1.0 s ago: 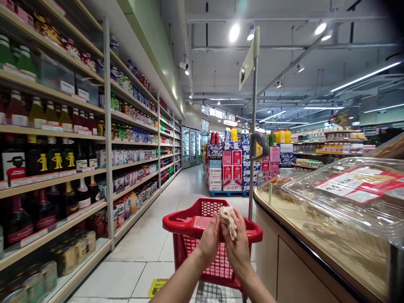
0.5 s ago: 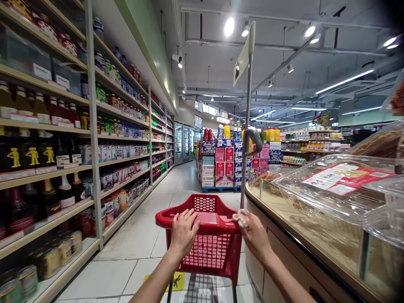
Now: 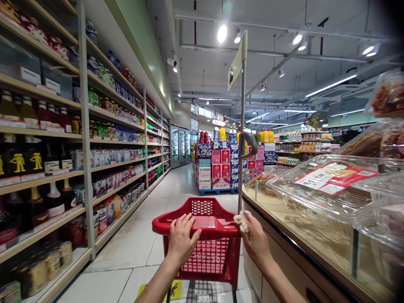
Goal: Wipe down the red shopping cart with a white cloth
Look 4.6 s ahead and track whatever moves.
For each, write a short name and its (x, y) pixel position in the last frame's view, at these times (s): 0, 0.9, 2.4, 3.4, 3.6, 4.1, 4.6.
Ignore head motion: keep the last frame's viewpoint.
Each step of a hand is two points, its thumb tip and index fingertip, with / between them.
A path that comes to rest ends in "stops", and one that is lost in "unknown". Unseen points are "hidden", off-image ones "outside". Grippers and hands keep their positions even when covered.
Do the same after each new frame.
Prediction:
white cloth: (241, 221) (219, 225) (231, 224) (242, 220) (213, 226) (215, 225) (242, 223)
right hand: (235, 225)/(230, 216) (224, 230)/(219, 219) (231, 229)/(229, 221) (239, 230)/(233, 218) (220, 236)/(216, 224) (223, 221)/(222, 221) (238, 230)/(235, 219)

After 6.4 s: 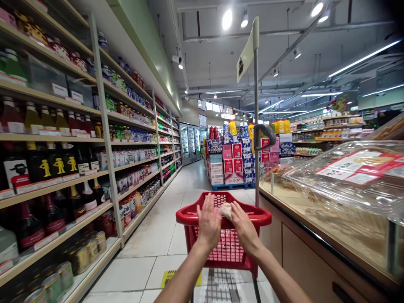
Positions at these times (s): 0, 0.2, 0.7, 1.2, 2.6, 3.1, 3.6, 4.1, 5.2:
red shopping cart: (222, 233) (219, 231) (219, 232) (219, 234) (214, 230) (217, 231) (220, 237) (225, 240) (228, 236)
white cloth: (226, 210) (239, 218) (236, 218) (205, 211) (242, 224) (247, 225) (212, 233) (186, 233) (225, 233)
left hand: (222, 211)/(220, 198) (242, 219)/(240, 212) (227, 217)/(229, 210) (208, 212)/(211, 208) (236, 226)/(239, 218) (240, 229)/(241, 220) (211, 235)/(214, 228) (190, 235)/(195, 228) (226, 236)/(228, 228)
right hand: (233, 215)/(230, 201) (245, 213)/(244, 199) (244, 219)/(243, 203) (245, 224)/(244, 208) (254, 229)/(248, 221) (265, 222)/(261, 219) (280, 216)/(278, 216) (288, 214)/(285, 213) (283, 212)/(280, 206)

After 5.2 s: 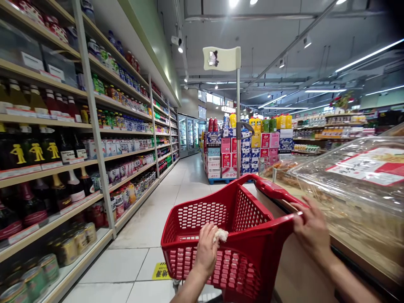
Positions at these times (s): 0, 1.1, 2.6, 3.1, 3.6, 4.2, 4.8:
white cloth: (220, 235) (270, 224) (262, 217) (265, 218) (271, 214) (279, 210) (251, 219)
left hand: (222, 238)/(225, 229) (215, 247)/(218, 231) (211, 258)/(217, 237) (211, 259)/(217, 238) (210, 258)/(216, 238) (209, 258)/(215, 238) (206, 256)/(213, 238)
right hand: (289, 214)/(285, 206) (278, 242)/(266, 228) (277, 226)/(261, 216) (271, 226)/(258, 215) unknown

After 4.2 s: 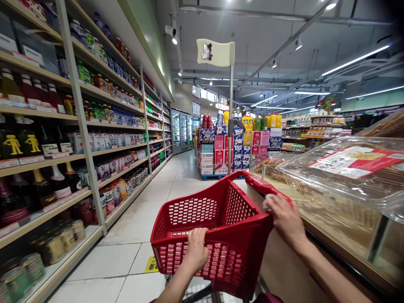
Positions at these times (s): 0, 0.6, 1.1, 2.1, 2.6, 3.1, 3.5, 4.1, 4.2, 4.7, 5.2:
white cloth: (267, 203) (242, 212) (270, 199) (228, 226) (195, 236) (182, 232) (184, 234) (177, 233) (186, 234) (152, 238) (183, 230)
left hand: (202, 249)/(208, 231) (199, 248)/(206, 231) (200, 249)/(206, 231) (226, 240)/(226, 214) (191, 238)/(197, 232) (177, 243)/(185, 233) (177, 243)/(185, 234) (175, 241)/(181, 230) (180, 244)/(187, 232) (157, 245)/(162, 232) (181, 245)/(190, 231)
right hand: (270, 212)/(260, 203) (259, 218)/(244, 211) (265, 216)/(256, 206) (234, 233)/(226, 208) (236, 234)/(227, 224) (230, 237)/(223, 228) stops

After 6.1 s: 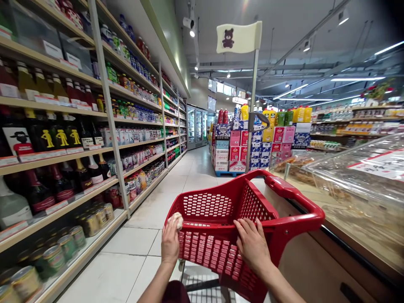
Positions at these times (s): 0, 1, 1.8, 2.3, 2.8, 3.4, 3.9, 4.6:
white cloth: (176, 221) (275, 209) (289, 211) (289, 211) (313, 207) (273, 254) (253, 242) (174, 230)
left hand: (182, 230)/(188, 217) (227, 223)/(227, 212) (220, 236)/(222, 226) (222, 236)/(222, 225) (224, 234)/(223, 224) (223, 234)/(224, 225) (255, 250)/(256, 244) (165, 251)/(170, 241)
right hand: (240, 235)/(234, 223) (286, 217)/(279, 204) (293, 228)/(287, 210) (291, 220)/(284, 210) (305, 224)/(294, 215) (281, 262)/(269, 253) (262, 242)/(259, 235) (180, 237)/(172, 233)

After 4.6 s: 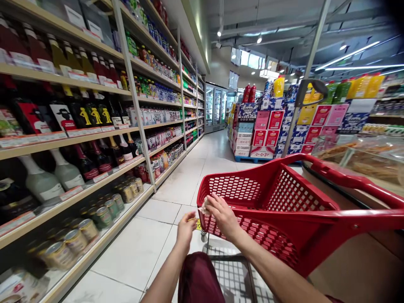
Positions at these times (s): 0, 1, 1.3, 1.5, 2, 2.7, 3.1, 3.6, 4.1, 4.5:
red shopping cart: (265, 213) (270, 214) (268, 214) (268, 211) (265, 211) (262, 208) (261, 208) (258, 207) stops
white cloth: (205, 207) (223, 231) (227, 216) (230, 210) (250, 220) (281, 219) (300, 231) (338, 224) outside outside
left hand: (196, 224)/(199, 216) (203, 221)/(210, 204) (213, 218)/(220, 202) (215, 217)/(222, 201) (229, 221)/(239, 203) (256, 221)/(266, 203) (268, 227)/(281, 206) (276, 226)/(286, 205) (273, 227)/(284, 205) (272, 227)/(284, 205)
right hand: (212, 214)/(203, 209) (219, 238)/(216, 236) (227, 231)/(223, 228) (234, 230)/(227, 224) (255, 238)/(245, 231) (288, 240)/(276, 229) (308, 247)/(293, 235) (356, 245)/(336, 229) outside/(399, 207) outside/(388, 194)

